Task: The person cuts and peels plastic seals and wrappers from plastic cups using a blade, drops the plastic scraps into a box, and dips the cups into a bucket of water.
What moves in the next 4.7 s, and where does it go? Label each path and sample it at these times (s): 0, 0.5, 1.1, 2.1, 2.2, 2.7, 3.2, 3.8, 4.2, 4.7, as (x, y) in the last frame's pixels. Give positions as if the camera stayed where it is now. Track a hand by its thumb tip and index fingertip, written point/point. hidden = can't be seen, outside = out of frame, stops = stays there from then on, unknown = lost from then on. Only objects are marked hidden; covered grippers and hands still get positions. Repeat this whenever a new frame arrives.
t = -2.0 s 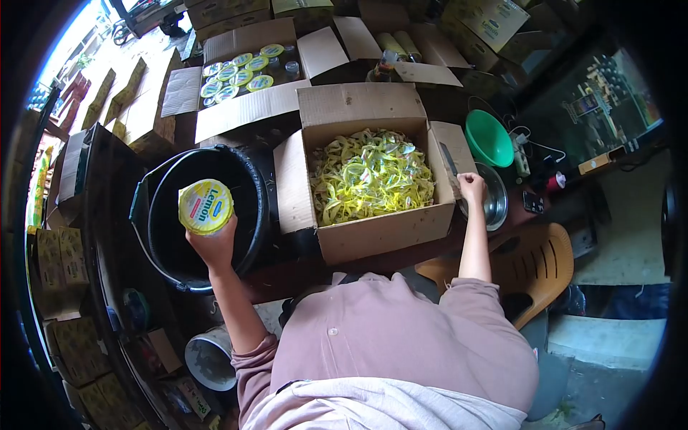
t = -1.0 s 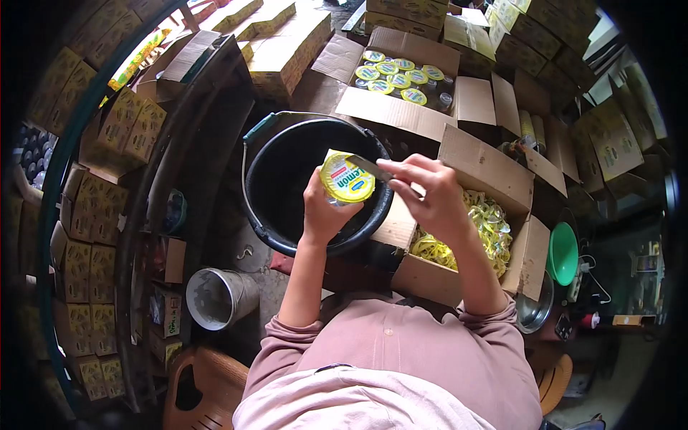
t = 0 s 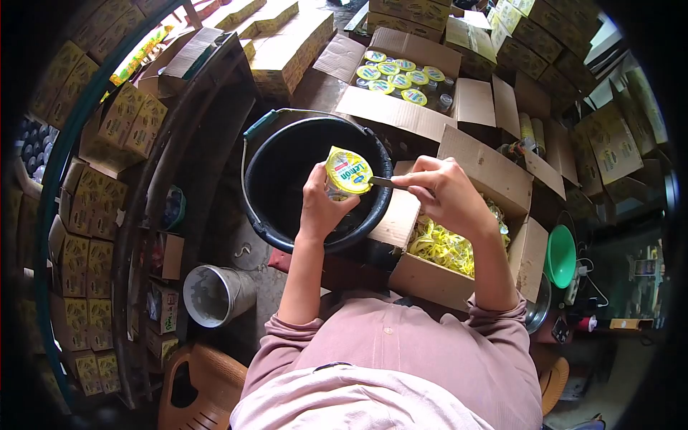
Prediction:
clear plastic cup with yellow seal: (347, 175) (349, 182) (345, 181) (326, 189) (325, 191) (324, 184) (319, 180) (309, 180) (331, 173) (349, 182)
small metal blade: (382, 182) (356, 165) (351, 169) (392, 184) (392, 186) (396, 189) (401, 190) (405, 189) (409, 177) (378, 182)
left hand: (354, 192)/(338, 166) (352, 210)/(357, 185) (347, 206)/(353, 184) (317, 210)/(303, 191) (314, 209)/(300, 190) (319, 198)/(300, 183) (329, 180)/(297, 178) (315, 163)/(297, 179) (326, 159)/(336, 162) (360, 203)/(342, 171)
right hand: (412, 190)/(395, 185) (392, 173)/(374, 167) (380, 170)/(364, 168) (415, 193)/(403, 181) (415, 195)/(403, 183) (416, 199)/(408, 185) (421, 199)/(411, 186) (422, 200)/(415, 187) (422, 189)/(418, 181) (406, 185)/(400, 182)

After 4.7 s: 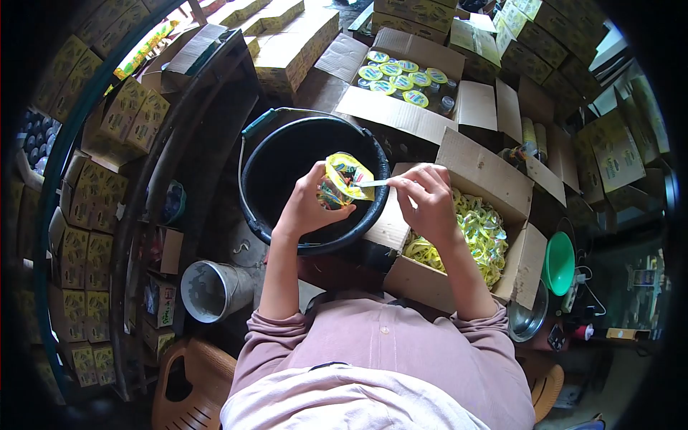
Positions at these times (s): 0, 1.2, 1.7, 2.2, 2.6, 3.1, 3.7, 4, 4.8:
clear plastic cup with yellow seal: (343, 183) (350, 190) (352, 191) (349, 190) (355, 190) (364, 189) (373, 200) (374, 206) (476, 229)
small metal blade: (372, 184) (369, 183) (369, 186) (365, 183) (370, 177) (379, 179) (389, 187) (385, 183) (501, 238)
left hand: (354, 204)/(337, 172) (349, 208)/(340, 173) (349, 209)/(341, 175) (355, 208)/(347, 175) (362, 215)/(356, 177) (368, 214)/(364, 172) (369, 227)/(374, 194) (371, 238)/(391, 209) (466, 254)/(463, 221)
right hand: (400, 187)/(394, 185) (388, 195)/(381, 184) (386, 196)/(378, 184) (387, 198)/(375, 185) (391, 193)/(377, 171) (404, 187)/(395, 154) (404, 188)/(396, 155) (407, 186)/(402, 154) (514, 252)/(515, 249)

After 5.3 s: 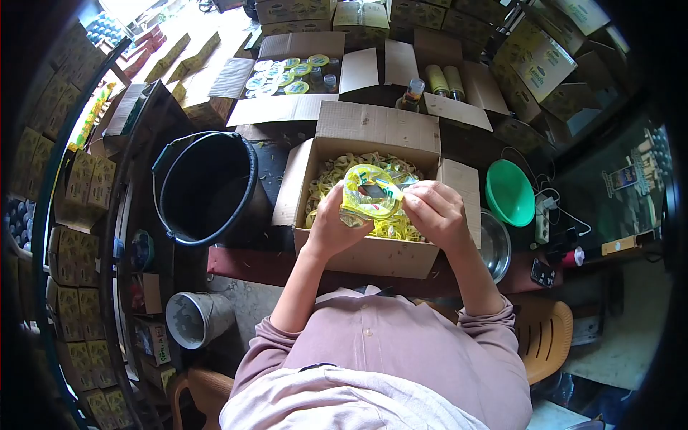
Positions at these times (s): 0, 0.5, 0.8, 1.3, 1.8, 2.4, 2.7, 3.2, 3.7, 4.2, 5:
clear plastic cup with yellow seal: (369, 195) (376, 189) (380, 184) (387, 192) (373, 169) (371, 180) (363, 177) (362, 180) (376, 188) (384, 191) (377, 178)
small metal blade: (376, 190) (390, 188) (389, 179) (404, 171) (417, 155) (413, 170) (405, 163) (392, 178) (391, 182) (397, 176) (397, 167)
left hand: (369, 221)/(355, 185) (376, 213)/(366, 179) (383, 208)/(373, 172) (382, 218)/(386, 188) (371, 190)/(362, 158) (364, 202)/(361, 166) (365, 200)/(355, 171) (366, 204)/(351, 174) (371, 213)/(365, 177) (379, 219)/(391, 183) (369, 198)/(363, 166)
right hand: (409, 204)/(405, 195) (421, 204)/(416, 191) (420, 195)/(417, 182) (424, 184)/(420, 173) (438, 169)/(437, 162) (428, 178)/(423, 167) (429, 178)/(424, 165) (419, 191)/(409, 176) (411, 192)/(405, 175) (412, 187)/(408, 177) (422, 175)/(412, 165)

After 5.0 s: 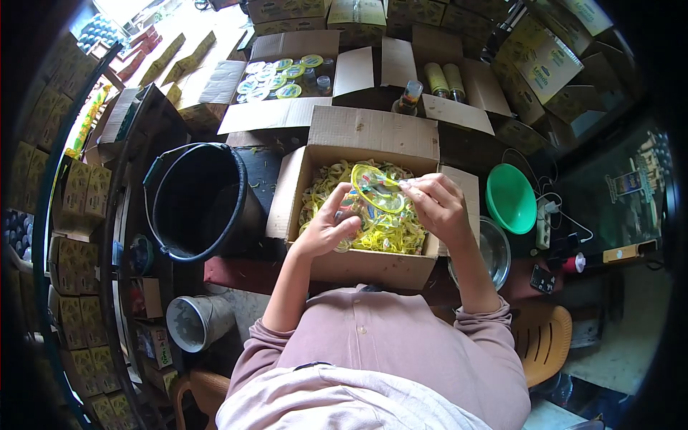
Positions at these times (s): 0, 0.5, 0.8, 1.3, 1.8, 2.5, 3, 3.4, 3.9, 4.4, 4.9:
clear plastic cup with yellow seal: (368, 198) (366, 209) (374, 216) (375, 220) (360, 200) (366, 201) (366, 202) (367, 209) (365, 207) (360, 203) (348, 203)
small metal blade: (389, 187) (389, 190) (392, 185) (393, 180) (397, 185) (404, 192) (403, 198) (408, 203) (396, 178) (414, 170) (420, 169)
left hand: (359, 221)/(354, 183) (356, 213)/(365, 192) (356, 214)/(387, 232) (357, 211)/(399, 237) (339, 200)/(374, 206) (356, 223)/(353, 189) (355, 224)/(350, 188) (360, 236)/(354, 194) (357, 233)/(354, 194) (355, 230)/(347, 190) (341, 224)/(339, 189)
right hand: (416, 195)/(405, 186) (409, 194)/(402, 189) (403, 196)/(392, 186) (395, 199)/(393, 192) (409, 181)/(411, 167) (406, 208)/(407, 196) (408, 213)/(417, 195) (417, 208)/(420, 203) (398, 201)/(397, 194) (407, 195)/(412, 187) (409, 196)/(415, 191)

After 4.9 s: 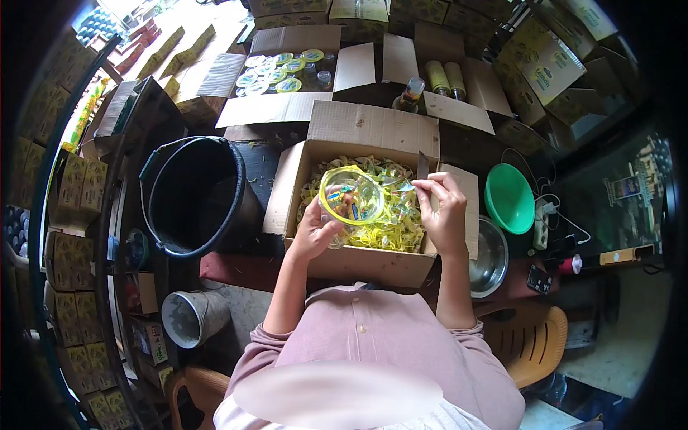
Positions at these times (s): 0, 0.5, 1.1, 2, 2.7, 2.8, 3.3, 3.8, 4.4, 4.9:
clear plastic cup with yellow seal: (349, 200) (356, 201) (359, 197) (362, 202) (363, 199) (364, 199) (367, 205) (370, 207) (374, 214) (377, 215)
small metal blade: (423, 167) (396, 189) (390, 192) (405, 195) (394, 196) (395, 195) (401, 184) (407, 189) (407, 192) (409, 200)
left hand: (342, 221)/(340, 185) (373, 239)/(356, 188) (377, 232)/(360, 184) (381, 240)/(368, 190) (383, 237)/(367, 187) (382, 236)/(367, 187) (384, 240)/(367, 191) (384, 243)/(371, 193) (382, 246)/(374, 195) (378, 247)/(375, 197)
right hand: (411, 194)/(417, 189) (396, 206)/(401, 193) (393, 212)/(396, 197) (400, 215)/(407, 201) (392, 216)/(397, 201) (393, 215)/(398, 201) (398, 207)/(404, 194) (405, 209)/(410, 196) (406, 213)/(410, 199) (408, 217)/(411, 206)

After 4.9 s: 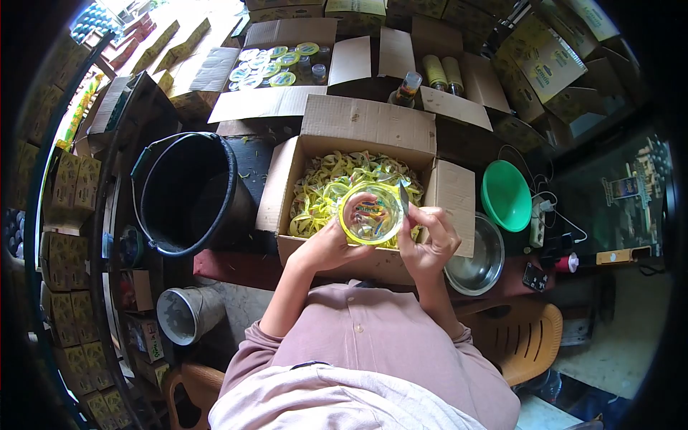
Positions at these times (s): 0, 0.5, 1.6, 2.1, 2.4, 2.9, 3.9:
left hand: (372, 247)/(369, 196) (369, 250)/(371, 200) (375, 229)/(364, 187) (375, 238)/(371, 195) (375, 238)/(360, 184) (370, 243)/(352, 175) (377, 252)/(371, 203)
right hand: (403, 217)/(407, 205) (406, 216)/(407, 206) (397, 211)/(401, 192) (403, 209)/(428, 177) (401, 215)/(429, 186) (400, 211)/(426, 178) (397, 217)/(422, 187)

